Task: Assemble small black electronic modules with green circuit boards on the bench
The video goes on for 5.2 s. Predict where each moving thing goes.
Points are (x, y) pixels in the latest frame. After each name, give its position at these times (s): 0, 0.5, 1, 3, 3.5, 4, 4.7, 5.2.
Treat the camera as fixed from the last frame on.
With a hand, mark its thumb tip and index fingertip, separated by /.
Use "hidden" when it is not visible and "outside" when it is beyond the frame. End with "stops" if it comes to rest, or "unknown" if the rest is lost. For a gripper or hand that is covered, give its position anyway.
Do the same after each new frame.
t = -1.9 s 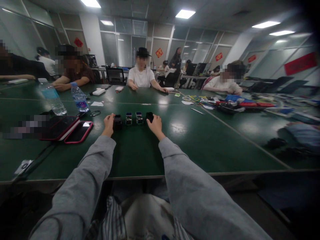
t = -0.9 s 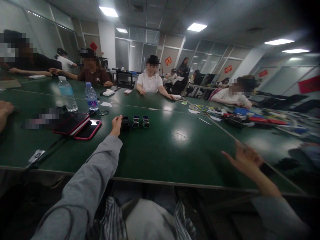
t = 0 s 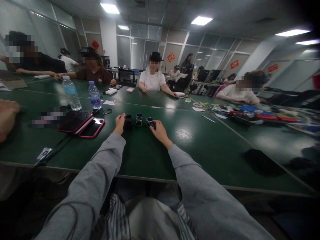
black plastic module case: (262, 162) (262, 162) (262, 162) (262, 162) (262, 162) (249, 156) (155, 122) (157, 121)
green circuit board with small screen: (151, 123) (151, 123) (152, 123) hidden hidden (250, 153) (155, 120) (157, 118)

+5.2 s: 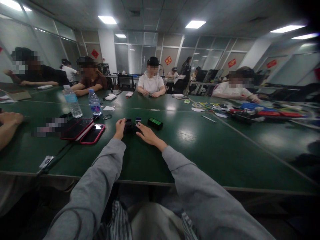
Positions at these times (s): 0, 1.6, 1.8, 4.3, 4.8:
green circuit board with small screen: (138, 123) (271, 161) (271, 161) hidden hidden
black plastic module case: (129, 125) (129, 125) (133, 132) hidden (136, 129)
left hand: (126, 118)/(126, 121) (129, 121)/(129, 119) (129, 118)/(131, 121) (133, 120)/(135, 124) (131, 118)/(134, 121)
right hand: (138, 132)/(138, 124) (227, 146)/(235, 135) (176, 141)/(178, 132) unknown

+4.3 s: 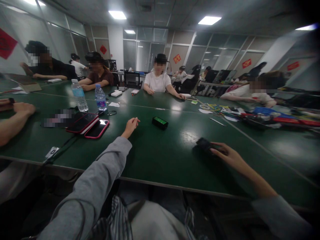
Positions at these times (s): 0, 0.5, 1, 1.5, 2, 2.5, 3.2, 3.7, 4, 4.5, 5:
black plastic module case: hidden (140, 126) (145, 126) (146, 124) (145, 122) (144, 122) (144, 122) (140, 122) (135, 119) stops
left hand: (137, 118)/(139, 122) (136, 115)/(138, 118) (143, 121)/(142, 118) (143, 116)/(144, 116) (143, 115)/(144, 117) (142, 114)/(144, 117) (141, 115)/(142, 117) (140, 116)/(138, 113) (135, 113)/(134, 113) (135, 115)/(134, 111) (135, 115)/(132, 111)

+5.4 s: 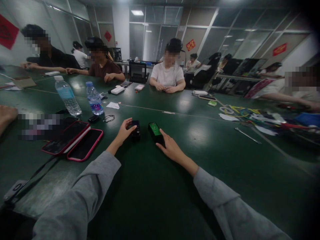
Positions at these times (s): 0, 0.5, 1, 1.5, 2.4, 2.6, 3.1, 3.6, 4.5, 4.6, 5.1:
black plastic module case: (135, 130) (142, 134) (142, 133) (141, 131) stops
left hand: (136, 126)/(132, 118) (144, 131)/(143, 125) (143, 130)/(142, 124) (138, 127)/(139, 121) stops
right hand: (157, 144)/(160, 129) (156, 147)/(155, 133) (156, 147)/(154, 133) (156, 146)/(155, 133) (156, 146)/(155, 134) (156, 145)/(155, 134) (156, 145)/(155, 134) (156, 145)/(155, 133) (156, 145)/(153, 135) (156, 144)/(154, 135) (153, 139)/(155, 134)

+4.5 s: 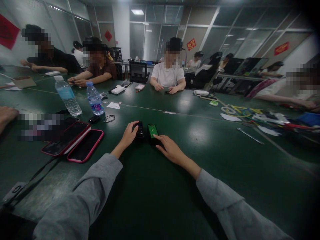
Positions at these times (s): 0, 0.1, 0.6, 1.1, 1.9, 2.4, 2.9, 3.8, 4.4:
black plastic module case: (153, 133) (153, 133) (153, 133) (157, 131) (158, 130) (158, 131) (157, 131) (161, 130) (161, 130)
black plastic module case: (140, 131) (140, 131) (140, 131) (140, 131) (139, 131) (139, 131) (139, 131) (140, 131) (135, 118)
left hand: (137, 126)/(138, 122) (137, 126)/(138, 122) (137, 126)/(139, 122) (137, 126)/(139, 122) (138, 126)/(139, 122) (137, 126)/(139, 122) (137, 126)/(138, 122) (149, 138)/(140, 124) (142, 128)/(136, 112)
right hand: (157, 146)/(154, 135) (157, 145)/(155, 136) (155, 140)/(156, 134) (163, 133)/(163, 133) (163, 131)/(163, 131) (157, 137)/(162, 126) (157, 137)/(161, 126) (160, 136)/(165, 125) (160, 136)/(164, 125)

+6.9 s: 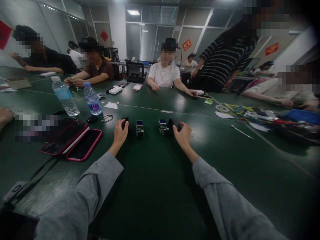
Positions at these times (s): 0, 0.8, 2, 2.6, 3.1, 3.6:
black plastic module case: (174, 126) (176, 127) outside stops
left hand: (127, 122)/(126, 120) (127, 122)/(126, 120) (128, 125)/(127, 120) (128, 125)/(128, 121) (130, 125)/(129, 121) (126, 114)/(128, 116)
right hand: (177, 125)/(181, 123) (185, 123)/(181, 126) (239, 167)/(255, 154) (162, 131)/(164, 122) (164, 133)/(165, 126) (164, 133)/(165, 126)

